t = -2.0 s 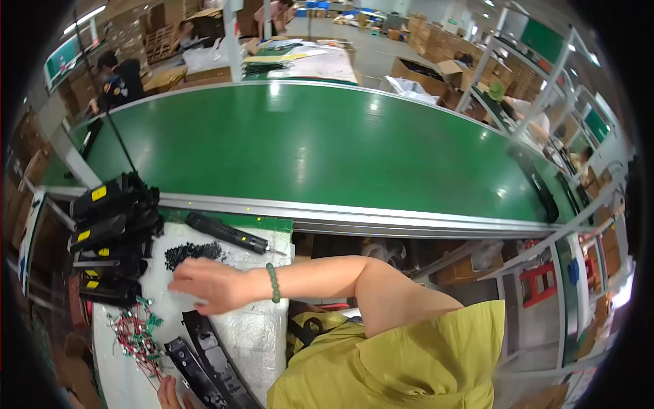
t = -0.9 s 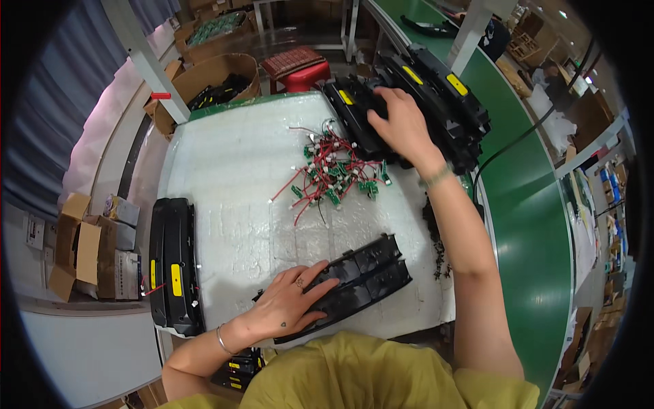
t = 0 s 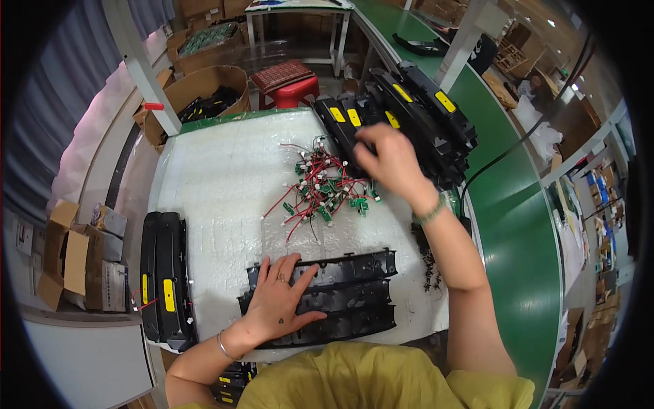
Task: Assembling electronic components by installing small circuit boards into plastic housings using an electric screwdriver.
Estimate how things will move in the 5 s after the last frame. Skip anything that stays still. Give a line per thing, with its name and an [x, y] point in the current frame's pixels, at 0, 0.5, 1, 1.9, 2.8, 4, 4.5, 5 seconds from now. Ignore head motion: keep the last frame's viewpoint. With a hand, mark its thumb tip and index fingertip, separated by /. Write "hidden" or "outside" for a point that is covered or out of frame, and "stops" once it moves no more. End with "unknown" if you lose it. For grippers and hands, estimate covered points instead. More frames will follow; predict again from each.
curved black plastic housing: [386, 123] [368, 112] [313, 248] [311, 257] stops
left hand: [322, 315]/[315, 267] [310, 283]/[298, 238] [334, 242]/[348, 224] [407, 222]/[404, 218] [333, 229]/[343, 225] [288, 263]/[292, 250] [287, 254]/[294, 243] [401, 232]/[405, 229]
right hand: [356, 155]/[360, 138] [375, 158]/[399, 116] [405, 241]/[404, 225] [461, 254]/[475, 237] [459, 251]/[472, 238] [462, 250]/[475, 238] [465, 251]/[478, 240] [458, 254]/[472, 240]

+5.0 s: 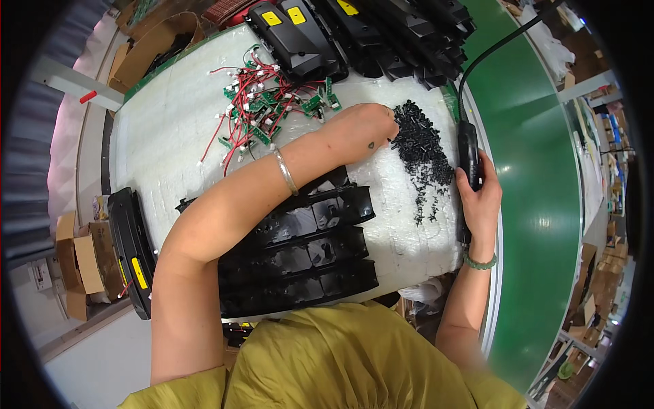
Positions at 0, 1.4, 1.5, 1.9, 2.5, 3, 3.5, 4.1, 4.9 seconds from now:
left hand: [381, 141]/[386, 138] [259, 237]/[254, 228] [262, 238]/[258, 228] [258, 240]/[256, 228] [394, 125]/[396, 121] [272, 233]/[273, 221] [259, 271]/[262, 250] [260, 267]/[266, 241] [388, 122]/[388, 115]
right hand: [462, 170]/[479, 152] [471, 166]/[486, 151] [471, 164]/[485, 150] [465, 168]/[481, 150] [463, 169]/[479, 151] [470, 161]/[485, 146] [471, 159]/[486, 145] [476, 159]/[487, 146] [461, 169]/[478, 151]

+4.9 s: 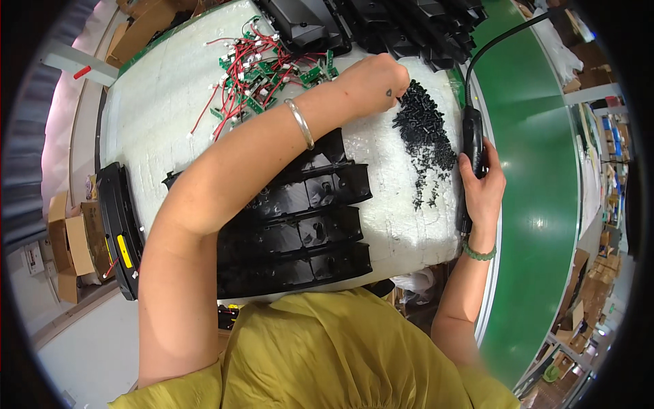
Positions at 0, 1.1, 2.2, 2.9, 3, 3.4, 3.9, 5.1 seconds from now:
black electric screwdriver: [471, 168] [471, 168] [472, 165] [534, 200] [535, 197] [534, 259] [512, 293] [472, 319]
left hand: [390, 101]/[390, 93] [254, 284]/[258, 276] [262, 288]/[252, 266] [284, 286]/[257, 232] [286, 278]/[261, 227] [362, 240]/[367, 213] [380, 229]/[378, 221] [279, 94]/[261, 105]
right hand: [464, 156]/[482, 139] [479, 142]/[494, 131] [478, 150]/[481, 145] [548, 170]/[559, 158] [546, 165]/[557, 154] [585, 263]/[606, 231] [576, 335]/[612, 285] [538, 315]/[581, 279]

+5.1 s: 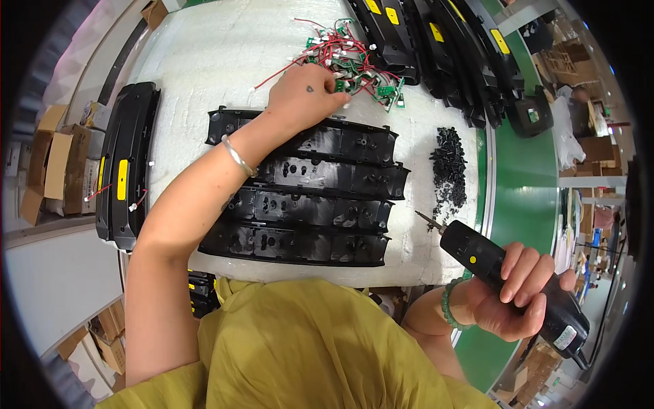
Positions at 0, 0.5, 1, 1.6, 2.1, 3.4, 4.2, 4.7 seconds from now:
black electric screwdriver: [516, 281] [517, 284] [518, 287] [519, 291] [492, 298] [316, 327] [445, 313] [507, 261]
small green circuit board with red wire: [342, 86] hidden hidden outside [248, 201] [284, 243] [282, 245] hidden
left hand: [347, 95]/[323, 97] [363, 78]/[361, 69] [361, 105]/[358, 92] [409, 7]/outside [230, 211]/[236, 178] [271, 262]/[267, 261] [277, 251]/[279, 246] [285, 244]/[287, 231]
right hand: [538, 305]/[566, 279] [540, 303]/[571, 277] [537, 302]/[567, 276] [537, 309]/[570, 281] [524, 333]/[558, 306] [280, 376]/[315, 357] [439, 349]/[479, 332] [510, 246]/[531, 233]

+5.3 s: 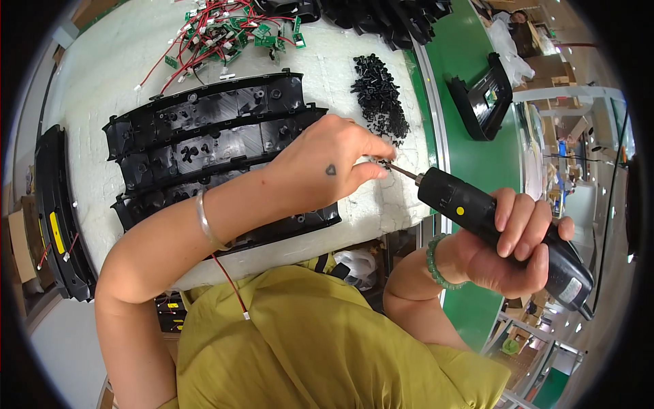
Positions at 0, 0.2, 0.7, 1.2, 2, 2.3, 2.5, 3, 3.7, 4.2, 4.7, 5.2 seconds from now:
black electric screwdriver: [505, 231] [507, 228] [499, 232] [504, 234] [492, 264] [489, 264] [486, 264] [487, 268] [475, 276] [467, 291] [433, 285] [231, 338]
left hand: [378, 175]/[382, 161] [369, 173]/[369, 162] [360, 176]/[362, 162] [347, 177]/[357, 167] [322, 145]/[347, 162] [322, 147]/[345, 162] [318, 149]/[342, 163] [312, 161]/[329, 166] [307, 162]/[321, 169] [302, 171]/[319, 174] [261, 235]/[265, 224] [209, 254]/[199, 249]
right hand: [543, 256]/[573, 226] [546, 264]/[574, 231] [545, 275]/[578, 233] [554, 275]/[583, 232] [543, 328]/[575, 286] [539, 331]/[574, 291] [536, 329]/[571, 296] [538, 336]/[577, 291] [522, 343]/[563, 316] [503, 368]/[550, 342] [479, 370]/[536, 344] outside/[255, 405]

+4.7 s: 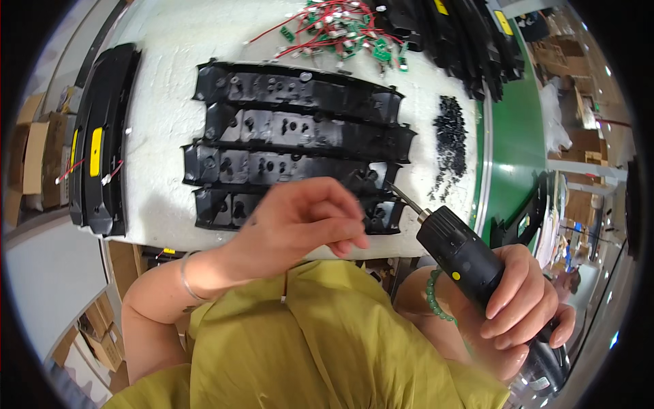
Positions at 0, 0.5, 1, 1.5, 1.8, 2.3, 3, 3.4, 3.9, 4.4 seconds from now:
black electric screwdriver: [496, 293] [355, 311] [303, 305] [285, 301] [346, 304] [352, 304] [335, 324] [355, 315] [373, 314] [432, 338]
left hand: [350, 225]/[353, 216] [272, 228]/[267, 220] [276, 226]/[272, 216] [279, 229]/[275, 215] [281, 233]/[277, 215] [282, 229]/[281, 216] [283, 233]/[282, 226] [282, 243]/[286, 214] [280, 233]/[277, 221] [280, 234]/[290, 231]
right hand: [519, 358]/[554, 344] [353, 387]/[410, 367] [292, 371]/[343, 351] [256, 373]/[314, 352] [345, 406]/[444, 369] [351, 400]/[430, 377] outside [396, 405]/[394, 389] [418, 395]/[430, 390] unknown

